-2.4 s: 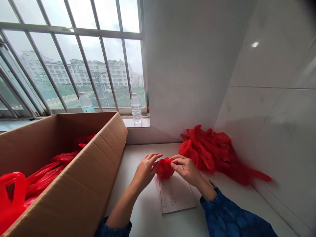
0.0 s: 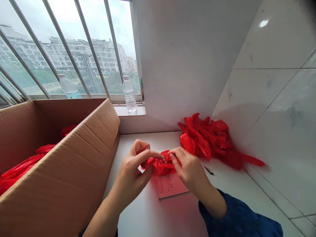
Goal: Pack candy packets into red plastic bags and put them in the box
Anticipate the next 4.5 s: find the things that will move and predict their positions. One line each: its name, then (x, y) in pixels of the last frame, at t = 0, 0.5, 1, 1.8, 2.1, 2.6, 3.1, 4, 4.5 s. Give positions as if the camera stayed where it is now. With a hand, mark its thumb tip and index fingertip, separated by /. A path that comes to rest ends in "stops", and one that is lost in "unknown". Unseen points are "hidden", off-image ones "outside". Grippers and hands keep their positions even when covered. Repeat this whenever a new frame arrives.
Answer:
red plastic bag with candy: (161, 165) (171, 163) (170, 170) (170, 175) (170, 176) (168, 175) (167, 175) (170, 174) (169, 175)
left hand: (149, 161)/(162, 159) (183, 191)/(185, 192) (155, 179)/(153, 156) (153, 185)/(156, 157) (153, 185)/(156, 156) (151, 181)/(153, 154) (150, 179)/(152, 158) (150, 166)/(150, 151) (154, 169)/(148, 152)

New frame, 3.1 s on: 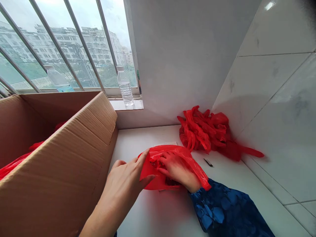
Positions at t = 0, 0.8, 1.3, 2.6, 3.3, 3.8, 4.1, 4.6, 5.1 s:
red plastic bag with candy: (165, 169) (169, 168) (168, 169) (164, 179) (165, 176) (166, 172) (166, 177) stops
left hand: (149, 174)/(150, 152) (148, 161)/(147, 145) (152, 164)/(146, 146) (154, 168)/(149, 179) (149, 169)/(152, 171) (148, 162)/(153, 159) (151, 175)/(162, 170) (153, 173)/(161, 168) (153, 166)/(156, 174)
right hand: (160, 168)/(155, 162) (170, 156)/(170, 159) unknown

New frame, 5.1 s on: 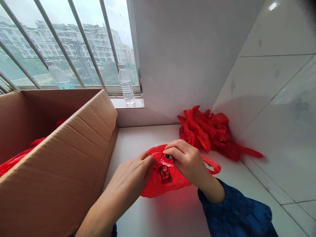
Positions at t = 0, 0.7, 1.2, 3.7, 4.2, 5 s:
red plastic bag with candy: (165, 174) (174, 169) (173, 168) (171, 170) (173, 205) (169, 191)
dark red candy packet: (168, 159) (171, 150) (172, 153) hidden hidden hidden
left hand: (153, 164)/(156, 172) (163, 157)/(153, 168) (162, 154)/(154, 167) (117, 150)/(114, 144) (166, 170)/(175, 158) (164, 149)/(171, 154)
right hand: (173, 154)/(164, 157) (180, 141)/(176, 132) (175, 144)/(179, 153) (245, 139)/(236, 148) (168, 169)/(159, 159) (183, 161)/(174, 161)

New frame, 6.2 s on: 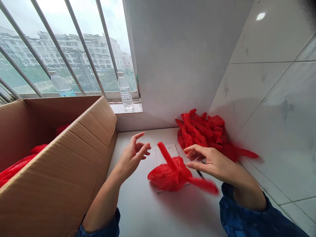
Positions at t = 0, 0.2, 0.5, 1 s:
left hand: (149, 144)/(146, 136) (170, 187)/(167, 160) (162, 159)/(162, 166) (170, 171)/(167, 158)
right hand: (187, 161)/(186, 153) (184, 162)/(183, 155) (176, 155)/(171, 156) (173, 169)/(170, 157)

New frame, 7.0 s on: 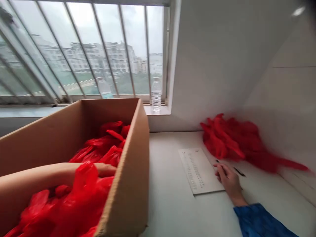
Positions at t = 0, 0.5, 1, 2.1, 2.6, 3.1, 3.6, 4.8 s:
red plastic bag with candy: (213, 144) (221, 137) (210, 136) (196, 160) (199, 162) (197, 164) (201, 157) (205, 155)
right hand: (218, 165)/(214, 166) (216, 143)/(213, 141) (219, 134)/(214, 131) (207, 150)/(209, 154) (210, 157)/(211, 153) (208, 151)/(209, 153) (223, 144)/(223, 146) (240, 135)/(239, 140)

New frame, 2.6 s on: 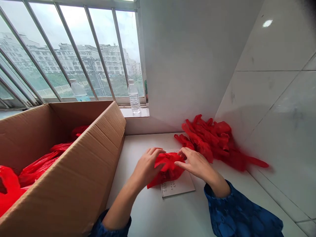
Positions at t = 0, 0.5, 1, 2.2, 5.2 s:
red plastic bag with candy: (166, 167) (164, 169) (169, 162) (165, 161) (178, 177)
left hand: (161, 161)/(164, 154) (160, 157)/(161, 158) (149, 147)/(151, 149) (140, 147)/(139, 150) unknown
right hand: (176, 162)/(179, 157) (174, 155)/(175, 158) (188, 148)/(188, 150) (198, 140)/(199, 144) (205, 182)/(187, 155)

